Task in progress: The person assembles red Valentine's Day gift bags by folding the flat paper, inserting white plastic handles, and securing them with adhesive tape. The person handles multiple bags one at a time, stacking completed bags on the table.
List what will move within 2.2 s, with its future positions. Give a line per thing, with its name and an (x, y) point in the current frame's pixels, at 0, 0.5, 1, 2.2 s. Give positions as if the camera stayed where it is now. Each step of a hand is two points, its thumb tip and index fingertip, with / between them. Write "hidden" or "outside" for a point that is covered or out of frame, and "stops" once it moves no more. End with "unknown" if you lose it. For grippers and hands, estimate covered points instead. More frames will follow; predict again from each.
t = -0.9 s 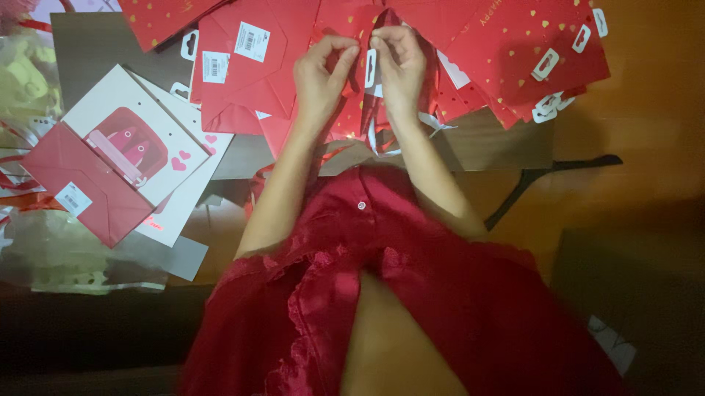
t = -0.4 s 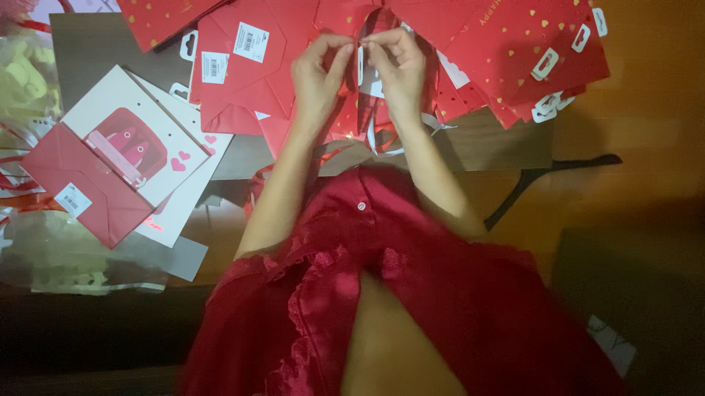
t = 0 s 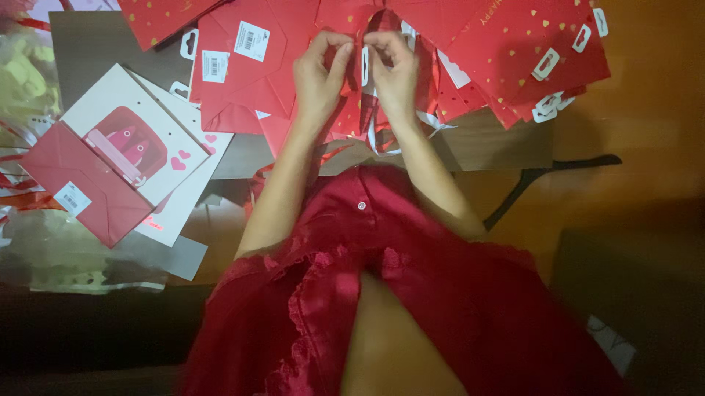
left hand: (347, 44)/(346, 44) (353, 47)/(350, 40) (345, 42)/(345, 42) (380, 76)/(360, 54)
right hand: (367, 45)/(365, 38) (366, 47)/(367, 39) (370, 47)/(371, 39) (386, 35)/(378, 19)

